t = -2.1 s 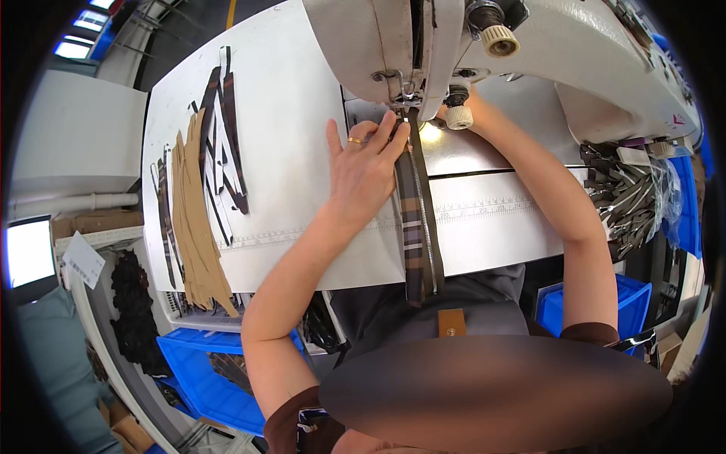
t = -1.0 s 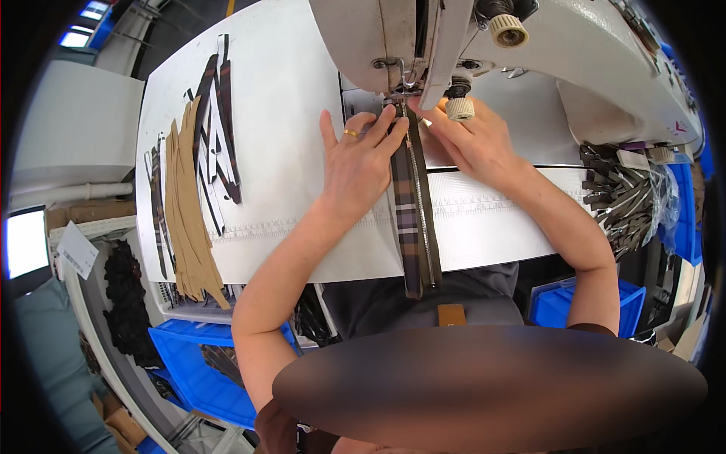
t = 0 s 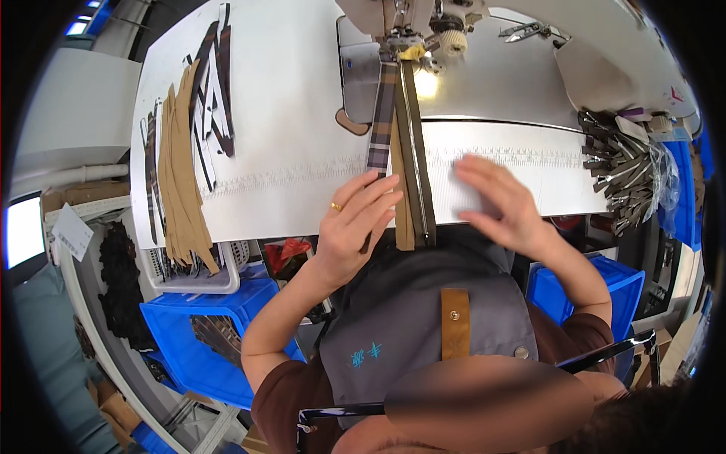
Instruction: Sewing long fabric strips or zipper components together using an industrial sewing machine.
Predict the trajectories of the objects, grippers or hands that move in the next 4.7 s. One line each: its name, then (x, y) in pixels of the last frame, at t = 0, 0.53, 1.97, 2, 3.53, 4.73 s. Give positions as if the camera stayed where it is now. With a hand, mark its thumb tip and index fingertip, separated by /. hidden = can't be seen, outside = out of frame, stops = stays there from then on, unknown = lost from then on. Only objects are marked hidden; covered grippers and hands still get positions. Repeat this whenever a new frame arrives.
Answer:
olive zipper with metal teeth: (416, 153) (422, 156) (427, 156) (427, 156) (422, 147) (413, 95)
brown and purple plaid strip: (379, 148) (390, 154) (409, 151) (409, 151) (408, 155) (397, 97)
tan fabric strip: (400, 159) (400, 159) (420, 244) (420, 244) hidden hidden
left hand: (393, 211)/(397, 193) (403, 219)/(414, 201) (408, 217)/(424, 209) (409, 218)/(425, 209) unknown
right hand: (468, 210)/(460, 171) (449, 235)/(437, 222) (434, 243)/(434, 230) (435, 243)/(434, 230) (450, 233)/(429, 215) (431, 178)/(418, 146)

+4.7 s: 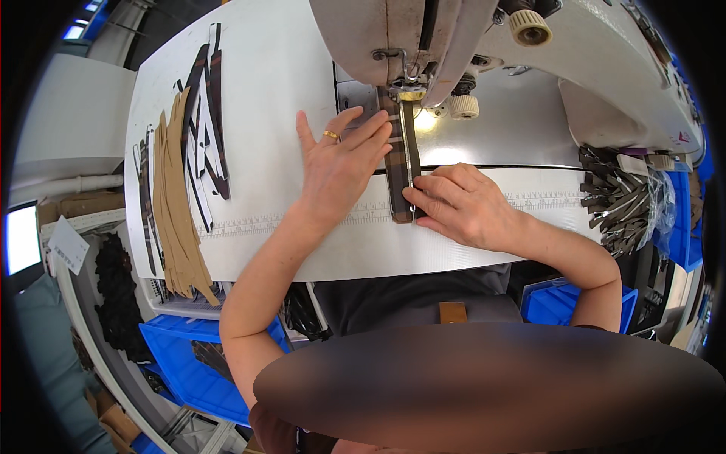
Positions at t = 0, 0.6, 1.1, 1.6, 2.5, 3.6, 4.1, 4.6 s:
olive zipper with metal teeth: (410, 136) (407, 120) (401, 120) (403, 114) (399, 109) hidden (283, 64) (426, 244)
brown and purple plaid strip: (394, 138) (392, 124) (394, 127) (389, 103) hidden hidden (285, 75) (435, 240)
yellow swing-out sewing guide: (411, 95) (411, 95) (411, 95) (411, 95) (428, 112) hidden hidden hidden
left hand: (386, 150)/(384, 126) (385, 148)/(383, 125) (386, 137)/(385, 112) (387, 143)/(391, 123) (381, 132)/(386, 116) (331, 18)/(334, 11) (248, 57)/(248, 46) (234, 236)/(235, 232)
right hand: (427, 221)/(414, 193) (419, 179)/(408, 151) (413, 145)/(404, 119) (420, 143)/(407, 124) (422, 129)/(405, 115) (455, 123)/(446, 107) (434, 163)/(419, 130) (413, 182)/(389, 159)

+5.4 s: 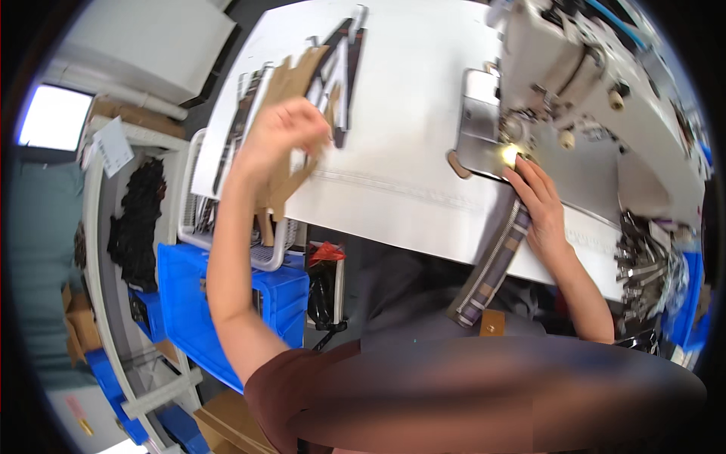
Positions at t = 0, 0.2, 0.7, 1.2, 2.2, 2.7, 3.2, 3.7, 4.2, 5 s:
olive zipper with metal teeth: (490, 244) (489, 243) (502, 246) (506, 235) (489, 215) (488, 213) (485, 216) (481, 217) (483, 216) (487, 210)
brown and purple plaid strip: (504, 250) (504, 249) (516, 252) (518, 241) (504, 218) (502, 217) (500, 221) (495, 222) (497, 220) (499, 214)
tan fabric strip: (309, 165) (445, 214) (479, 223) (500, 201) (498, 197) (496, 190) (494, 194) (487, 197) (478, 203) (488, 202)
left hand: (328, 123)/(325, 126) (442, 210)/(436, 205) (462, 208)/(480, 183) (489, 172)/(493, 141) (483, 156)/(488, 142) (483, 158)/(493, 140) (484, 157)/(495, 138) (484, 159)/(492, 139) (486, 158)/(496, 138) (350, 73)/(337, 71)
right hand: (523, 201)/(511, 169) (521, 208)/(509, 177) (528, 212)/(519, 182) (530, 205)/(525, 172) (512, 176)/(510, 156) (512, 176)/(507, 154) (506, 182)/(508, 154) (498, 179)/(501, 152) stops

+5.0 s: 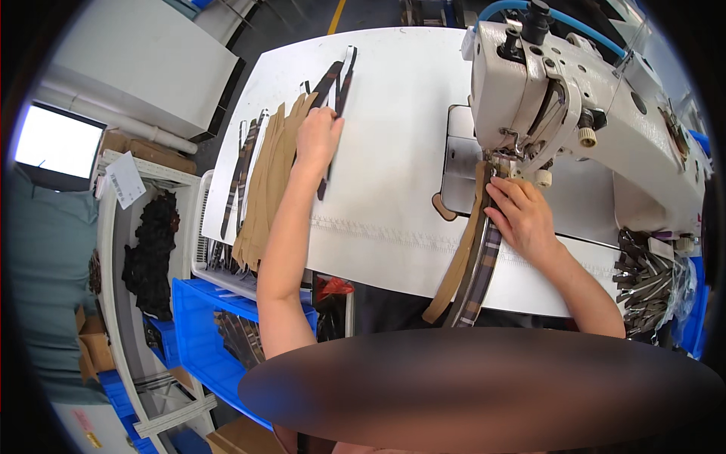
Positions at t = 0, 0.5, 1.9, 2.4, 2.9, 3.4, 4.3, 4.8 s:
dark plaid fabric strip: hidden (317, 140) (412, 258) (455, 251) (464, 245) stops
left hand: (344, 118)/(332, 117) (325, 101)/(322, 101) (391, 284)/(421, 247) (461, 212)/(480, 188) (468, 198)/(484, 181) (466, 194)/(482, 177) (469, 202)/(485, 179) (471, 201)/(484, 180)

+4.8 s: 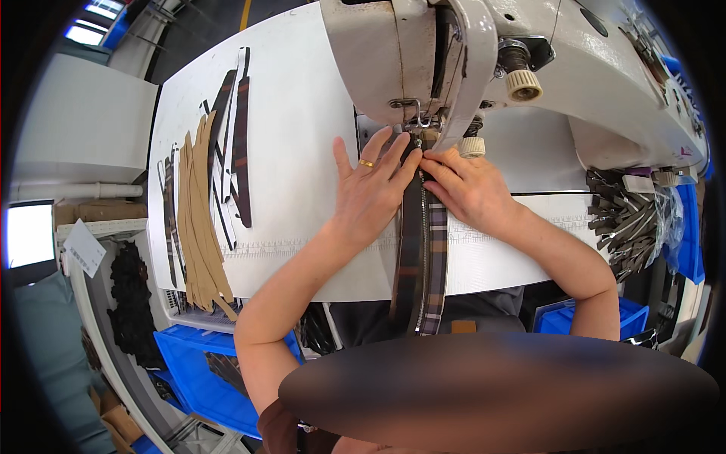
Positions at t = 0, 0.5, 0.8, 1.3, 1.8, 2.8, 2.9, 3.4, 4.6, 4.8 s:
left hand: (403, 179)/(412, 153) (397, 177)/(414, 153) (395, 174)/(414, 151) (391, 174)/(411, 152) (398, 173)/(409, 150) (397, 171)/(411, 146) (398, 170)/(413, 147) (401, 173)/(412, 148) (392, 167)/(410, 148) (396, 168)/(407, 152)
right hand: (430, 187)/(427, 163) (430, 185)/(426, 161) (430, 184)/(425, 161) (428, 188)/(427, 167) (428, 188)/(428, 167) (436, 139)/(430, 120) (435, 130)/(431, 113) (424, 120)/(421, 99) (432, 179)/(428, 149) (432, 179)/(428, 150)

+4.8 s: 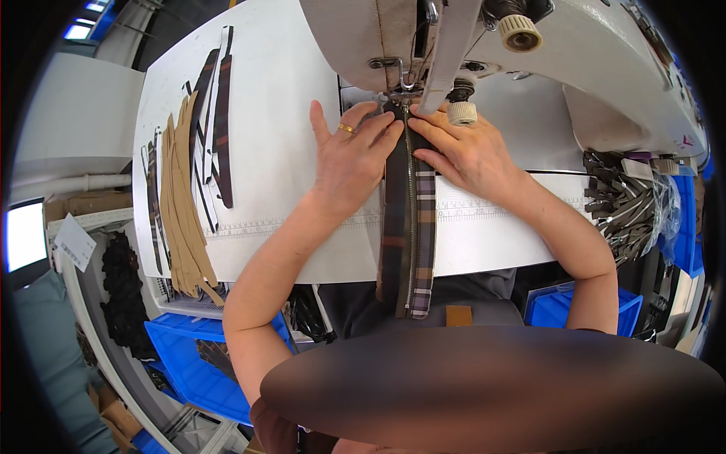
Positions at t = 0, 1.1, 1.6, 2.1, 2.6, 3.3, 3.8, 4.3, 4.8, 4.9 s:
olive zipper with metal teeth: (410, 208) (415, 207) (416, 208) (414, 206) (412, 204) (412, 198) (413, 196) (414, 194) (414, 203) (418, 202)
left hand: (385, 141)/(396, 125) (383, 144)/(399, 129) (389, 151)/(400, 129) (388, 145)/(399, 127) (382, 146)/(401, 126) (376, 140)/(406, 115) (384, 138)/(399, 118) (394, 137)/(401, 117) (393, 254)/(400, 238) (401, 258)/(411, 243)
right hand: (423, 154)/(418, 123) (441, 199)/(430, 184) (429, 141)/(418, 120) (427, 141)/(420, 116) (424, 144)/(426, 121) (426, 134)/(429, 112) (436, 134)/(409, 104) (440, 125)/(421, 103) (439, 290)/(426, 276) (438, 286)/(427, 274)

